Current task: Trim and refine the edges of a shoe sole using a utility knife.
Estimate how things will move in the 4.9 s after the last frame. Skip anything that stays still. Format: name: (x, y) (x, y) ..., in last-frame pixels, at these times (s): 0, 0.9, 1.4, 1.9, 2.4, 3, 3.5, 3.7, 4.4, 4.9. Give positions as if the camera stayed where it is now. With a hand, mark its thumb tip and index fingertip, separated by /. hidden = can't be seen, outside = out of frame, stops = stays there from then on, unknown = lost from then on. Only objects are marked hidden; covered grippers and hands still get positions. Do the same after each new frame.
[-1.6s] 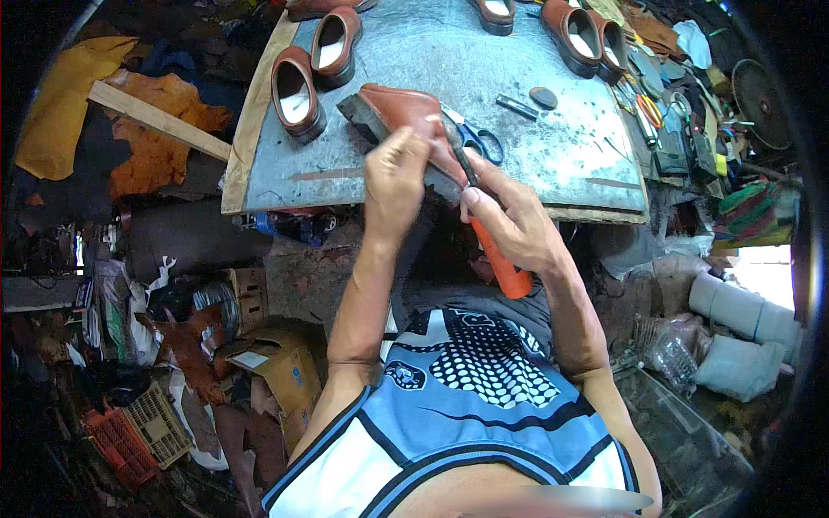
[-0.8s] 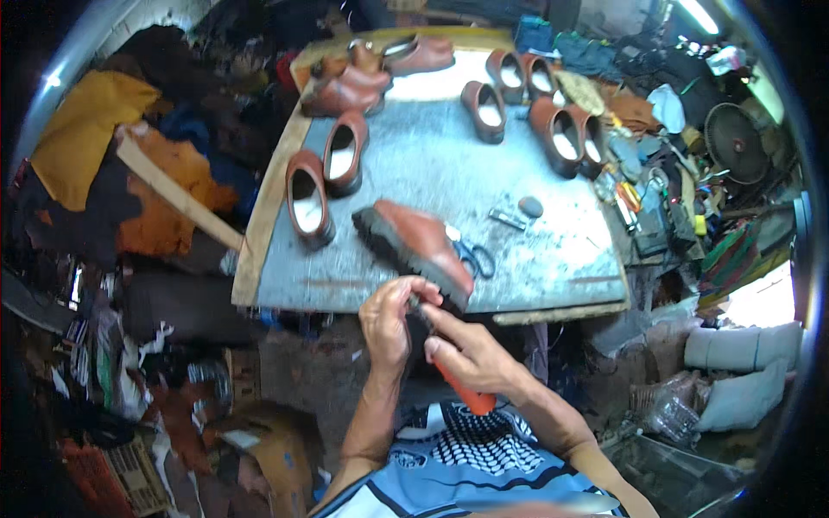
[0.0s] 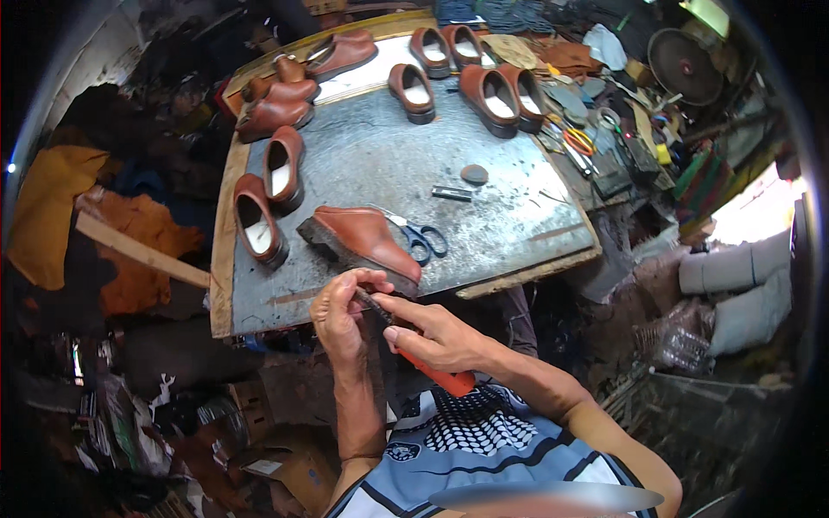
brown leather shoe with black lug sole: (363, 243) (363, 243) (363, 243) (379, 246) (406, 271) (407, 274) (405, 276) stops
orange-handled utility knife: (421, 352) (427, 340) (440, 332) (443, 318) (470, 309) (470, 313) (471, 320) (469, 323) (459, 330) (458, 329)
left hand: (346, 279)/(371, 274) (313, 271)/(349, 262) (297, 240)/(290, 239) (352, 210)/(314, 205) (391, 228)/(358, 203) (395, 229)/(361, 202) (392, 230)/(360, 202) (391, 229)/(359, 202) (390, 232)/(353, 205) (387, 232)/(350, 206)
right hand: (390, 337)/(374, 298) (407, 323)/(383, 277) (420, 310)/(399, 261) (424, 306)/(417, 252) (437, 282)/(427, 242) (436, 290)/(424, 244) (435, 300)/(425, 253) (436, 302)/(424, 254) (428, 302)/(428, 258) (426, 303)/(428, 261)

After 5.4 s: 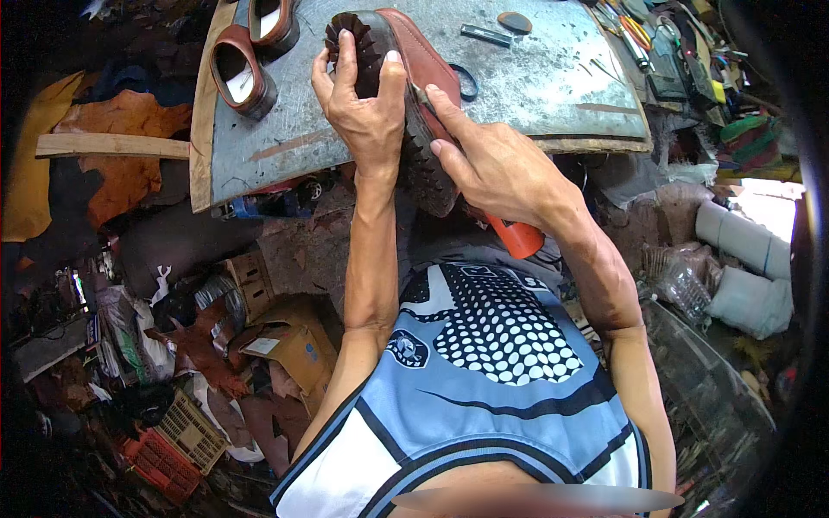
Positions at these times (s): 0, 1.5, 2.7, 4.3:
brown leather shoe with black lug sole: (413, 109) (409, 111) (394, 110) (394, 116)
orange-handled utility knife: (483, 186) (496, 218) (488, 229) (480, 221)
left hand: (397, 62)/(348, 33) (387, 59)/(342, 35) (348, 57)/(310, 44) (367, 53)/(325, 32)
right hand: (446, 149)/(448, 99) (459, 193)/(454, 133) (451, 209)/(445, 142) (444, 189)/(438, 126)

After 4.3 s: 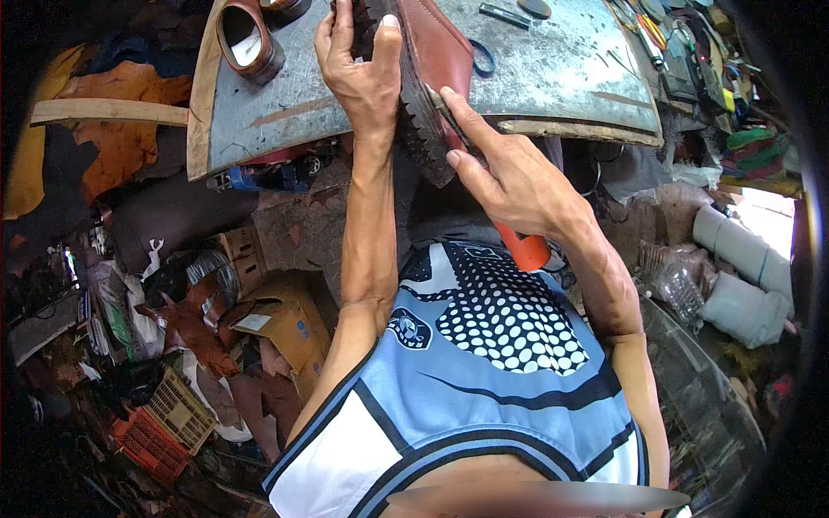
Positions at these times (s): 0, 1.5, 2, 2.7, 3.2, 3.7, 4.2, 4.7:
brown leather shoe with black lug sole: (421, 75) (416, 73) (401, 74) (404, 71) (407, 72) (414, 76) stops
orange-handled utility knife: (494, 197) (504, 220) (499, 225) (493, 217) (488, 211) stops
left hand: (386, 19)/outside (367, 18)/(331, 0) (351, 24)/(323, 14) (353, 23)/(327, 15) (352, 20)/(332, 12) (356, 20)/(338, 10) stops
right hand: (459, 161)/(455, 98) (470, 198)/(463, 125) (469, 210)/(463, 138) (462, 196)/(452, 126) (459, 192)/(454, 118) (461, 186)/(452, 116) (464, 189)/(455, 118) (461, 188)/(459, 121)

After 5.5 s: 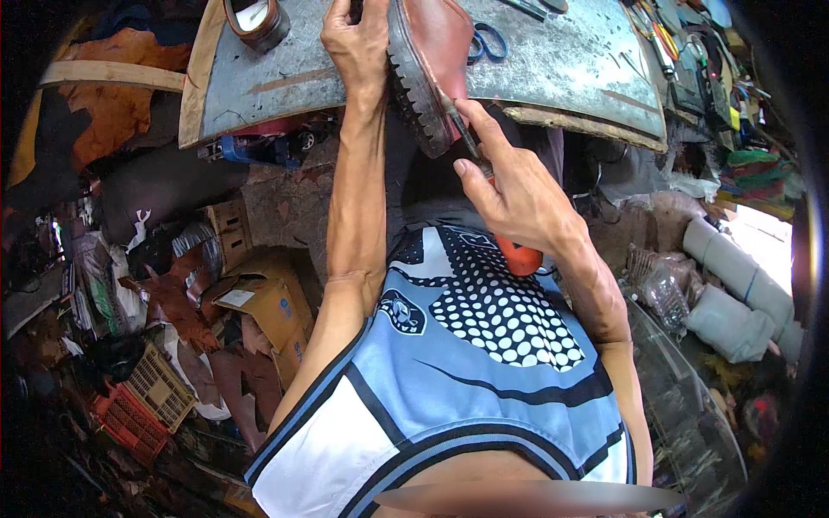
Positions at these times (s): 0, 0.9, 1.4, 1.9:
brown leather shoe with black lug sole: (427, 58) (433, 62) (442, 64) (421, 38)
orange-handled utility knife: (494, 192) (498, 191) (505, 192) (529, 173)
right hand: (466, 168)/(468, 100) (467, 166)/(473, 111) (471, 159)/(479, 115) (501, 127)/(498, 91)

